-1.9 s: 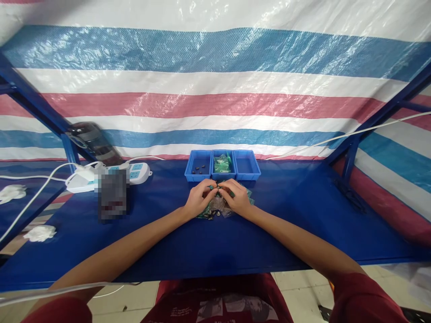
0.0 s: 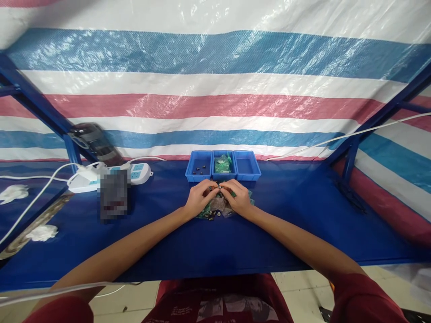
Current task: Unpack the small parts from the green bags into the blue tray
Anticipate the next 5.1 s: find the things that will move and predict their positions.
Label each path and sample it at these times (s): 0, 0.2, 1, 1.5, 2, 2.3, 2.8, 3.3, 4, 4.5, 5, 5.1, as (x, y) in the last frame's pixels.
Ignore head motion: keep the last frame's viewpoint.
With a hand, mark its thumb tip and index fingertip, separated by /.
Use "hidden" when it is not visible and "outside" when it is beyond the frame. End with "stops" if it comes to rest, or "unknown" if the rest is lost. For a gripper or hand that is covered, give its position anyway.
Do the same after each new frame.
small black part: (220, 186) (219, 186) (219, 186) (220, 187) (220, 186) (220, 187) (218, 187) (217, 186) (202, 164) hidden hidden hidden
left hand: (218, 190)/(218, 188) (217, 190)/(219, 188) (217, 191)/(221, 188) (218, 192)/(221, 187) (218, 191)/(218, 189) (218, 191)/(218, 189) (215, 190)/(217, 187) (212, 188)/(218, 186) (200, 166)/(202, 160) (199, 165)/(202, 160) (214, 210)/(217, 184) (212, 227)/(216, 192)
right hand: (224, 189)/(218, 186) (224, 189)/(218, 187) (223, 190)/(217, 187) (224, 189)/(219, 187) (223, 189)/(221, 186) (224, 189)/(219, 186) (222, 190)/(218, 191) (222, 190)/(219, 191) (222, 190)/(218, 192) (222, 191)/(219, 192) (232, 192)/(226, 188) (232, 212)/(228, 189)

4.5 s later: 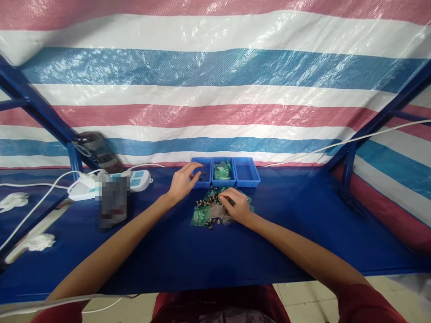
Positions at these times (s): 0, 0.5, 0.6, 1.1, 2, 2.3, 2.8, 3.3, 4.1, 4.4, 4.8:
left hand: (199, 172)/(202, 167) (214, 218)/(217, 191) (212, 235)/(216, 199) (212, 227)/(219, 199) (211, 225)/(221, 197) (212, 224)/(222, 198) (213, 222)/(222, 198) stops
right hand: (222, 198)/(218, 199) (232, 199)/(226, 194) (232, 220)/(227, 196) unknown

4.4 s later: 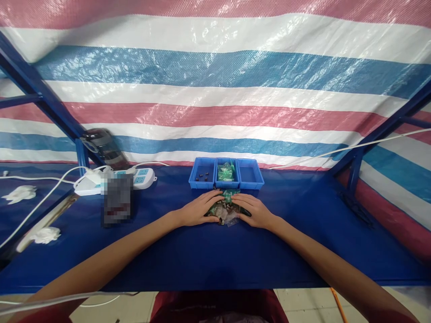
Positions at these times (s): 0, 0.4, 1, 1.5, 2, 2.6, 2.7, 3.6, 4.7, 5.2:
small clear plastic bag: hidden (228, 213) (230, 194) (225, 190) (228, 187) (227, 179) (226, 180) (223, 185) (219, 179) (220, 179)
right hand: (237, 215)/(230, 203) (237, 219)/(231, 218) (237, 190)/(234, 192) (229, 189)/(227, 190) (237, 182)/(235, 183) (232, 176)/(229, 177) (230, 177)/(229, 179) (236, 190)/(232, 191) (218, 204)/(212, 207) (232, 172)/(231, 175)

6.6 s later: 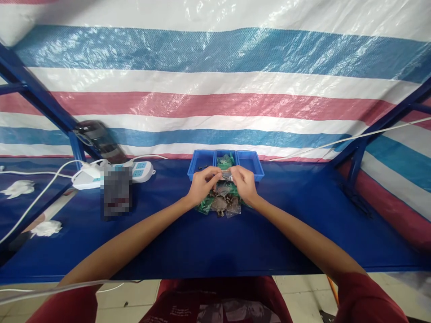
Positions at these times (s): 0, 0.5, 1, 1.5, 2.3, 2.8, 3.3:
small clear plastic bag: (226, 175) (223, 178) (222, 185) (224, 183) (222, 180) (222, 185) (222, 187)
left hand: (222, 175)/(222, 173) (222, 174)/(222, 175) (224, 181)/(222, 186) (224, 185)/(223, 181) (221, 184)/(223, 174) (222, 186)/(219, 189) (222, 188)/(219, 189)
right hand: (233, 167)/(227, 175) (222, 178)/(226, 186) (224, 185)/(226, 189) (224, 175)/(229, 189) (224, 182)/(226, 184) (223, 183)/(226, 187) (225, 189)/(228, 194)

